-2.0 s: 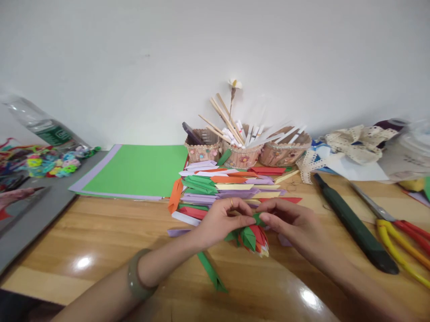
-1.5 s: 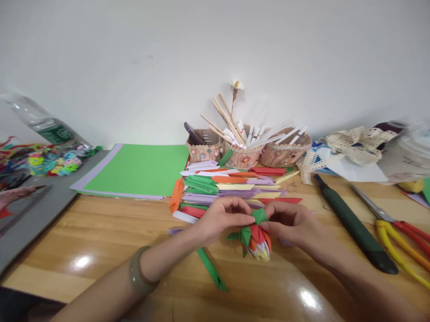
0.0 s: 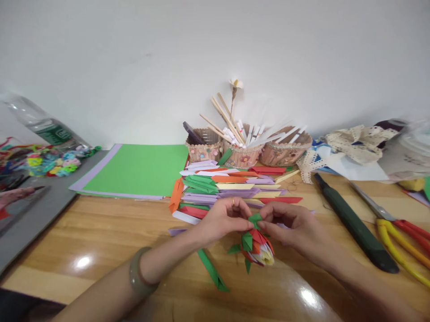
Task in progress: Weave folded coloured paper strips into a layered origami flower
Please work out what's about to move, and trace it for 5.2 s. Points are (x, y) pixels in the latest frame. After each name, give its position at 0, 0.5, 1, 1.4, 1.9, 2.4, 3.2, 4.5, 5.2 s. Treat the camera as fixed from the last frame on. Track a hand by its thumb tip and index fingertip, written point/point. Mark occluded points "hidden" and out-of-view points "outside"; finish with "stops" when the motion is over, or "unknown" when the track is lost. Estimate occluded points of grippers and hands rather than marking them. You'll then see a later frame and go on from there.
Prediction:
layered multicoloured origami flower: (257, 244) (256, 233) (256, 229) (249, 212) (245, 211) (245, 213) (265, 221) (256, 236) (254, 236)
left hand: (260, 227)/(248, 218) (255, 219)/(249, 216) (259, 224)/(261, 206) (262, 228)/(252, 191) (257, 224)/(248, 190) (265, 230)/(250, 192) (265, 236)/(270, 208) (261, 220)/(250, 213) (259, 220)/(250, 213)
right hand: (255, 222)/(260, 228) (262, 216)/(254, 216) (268, 217)/(263, 221) (268, 212)/(261, 211) (253, 216)/(260, 230) (254, 216)/(262, 231) (266, 204)/(263, 209) (255, 217)/(261, 221) (255, 217)/(264, 224)

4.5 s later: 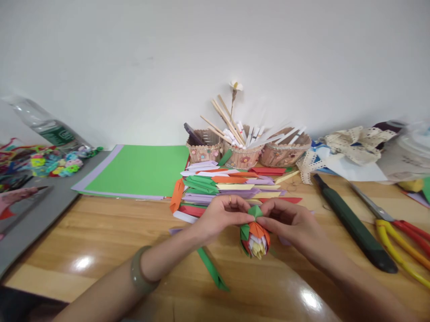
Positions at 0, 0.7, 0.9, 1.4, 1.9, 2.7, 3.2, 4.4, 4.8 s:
layered multicoloured origami flower: (255, 235) (254, 235) (253, 236) (253, 234) (252, 235) (246, 215) (244, 215) (254, 226) (253, 226)
left hand: (260, 220)/(250, 213) (258, 220)/(250, 213) (253, 218)/(248, 216) (251, 218)/(248, 215) (246, 220)/(246, 217) (249, 224)/(242, 204) (254, 226)/(245, 207) (248, 197)/(262, 210) (257, 213)/(256, 211)
right hand: (254, 217)/(261, 221) (255, 217)/(264, 223) (256, 217)/(254, 220) (259, 215)/(255, 217) (261, 218)/(254, 221) (256, 215)/(262, 231) (253, 214)/(260, 230) (258, 209)/(248, 205) (256, 212)/(251, 211)

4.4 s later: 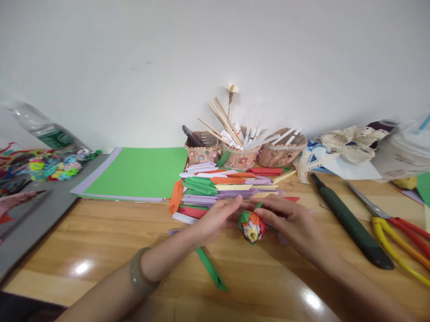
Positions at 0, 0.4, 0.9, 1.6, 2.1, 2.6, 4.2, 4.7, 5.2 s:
layered multicoloured origami flower: (252, 225) (251, 226) (253, 233) (246, 238) (249, 241) (252, 245) hidden hidden hidden
slim pink craft tool: hidden hidden hidden hidden hidden hidden hidden outside (416, 210)
left hand: (246, 197)/(260, 210) (255, 213)/(254, 210) (254, 217)/(246, 213) (255, 219)/(247, 213) (257, 221)/(246, 220) (256, 226)/(247, 224) unknown
right hand: (255, 209)/(246, 205) (254, 212)/(249, 211) (252, 213)/(252, 222) (248, 217)/(254, 222) (248, 220)/(252, 223) (256, 228)/(250, 224) unknown

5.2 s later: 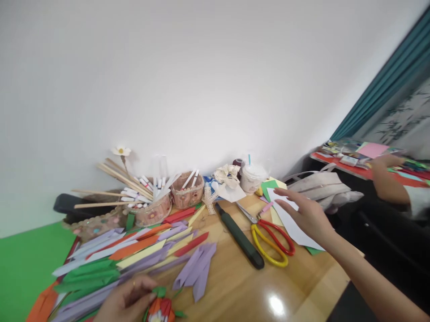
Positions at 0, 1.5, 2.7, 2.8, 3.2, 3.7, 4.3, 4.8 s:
layered multicoloured origami flower: hidden (155, 306) (149, 276) (150, 276) (151, 277) (150, 278) (146, 280) (151, 305)
right hand: (276, 202)/(272, 193) (161, 284)/(158, 287) (153, 280)/(168, 285) (153, 279)/(168, 285) (158, 276)/(169, 285) (162, 277)/(169, 286) (160, 279)/(164, 290) (156, 281)/(151, 286)

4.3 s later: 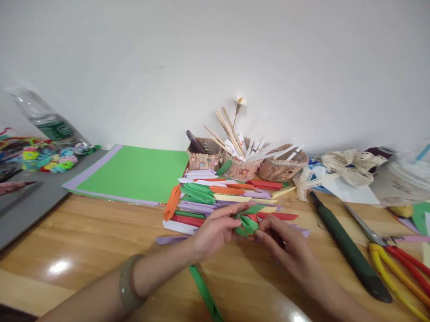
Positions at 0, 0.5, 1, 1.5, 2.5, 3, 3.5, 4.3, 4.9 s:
layered multicoloured origami flower: (246, 224) (251, 245) (254, 241) (256, 245) (254, 248) (254, 254) (252, 256) (248, 259) (249, 241)
left hand: (243, 223)/(253, 205) (248, 226)/(262, 220) (248, 221)/(262, 218) (252, 233)/(260, 226) (256, 232)/(250, 234) (258, 233)/(248, 232) (258, 240)/(247, 234) (244, 240)/(244, 237) (264, 264)/(263, 228)
right hand: (257, 231)/(259, 241) (262, 230)/(253, 231) (263, 232)/(252, 224) (261, 234)/(252, 226) (255, 232)/(263, 239) (254, 236)/(256, 238) (252, 235)/(255, 239) (250, 239)/(245, 240) (271, 244)/(259, 247)

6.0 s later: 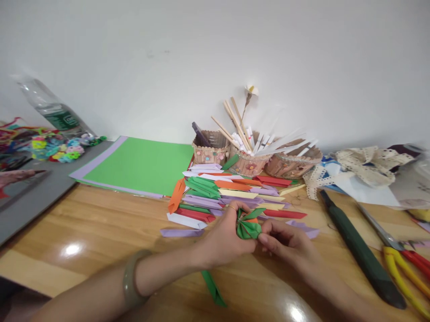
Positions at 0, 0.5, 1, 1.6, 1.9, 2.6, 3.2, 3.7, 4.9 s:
layered multicoloured origami flower: (249, 225) (249, 227) (246, 219) (261, 247) (260, 256) (257, 238) (257, 242) (257, 239) (260, 263)
left hand: (260, 245)/(248, 214) (264, 248)/(250, 215) (259, 243)/(245, 207) (251, 237)/(272, 238) (265, 230)/(269, 244) (261, 220)/(254, 217) (262, 229)/(265, 220) (260, 231)/(263, 221) (266, 245)/(257, 236)
right hand: (256, 233)/(264, 248) (256, 233)/(264, 248) (267, 222)/(272, 234) (269, 223)/(272, 232) (267, 228)/(271, 240) (267, 223)/(265, 234) (268, 229)/(258, 218) (266, 235)/(260, 227) (260, 238)/(264, 243)

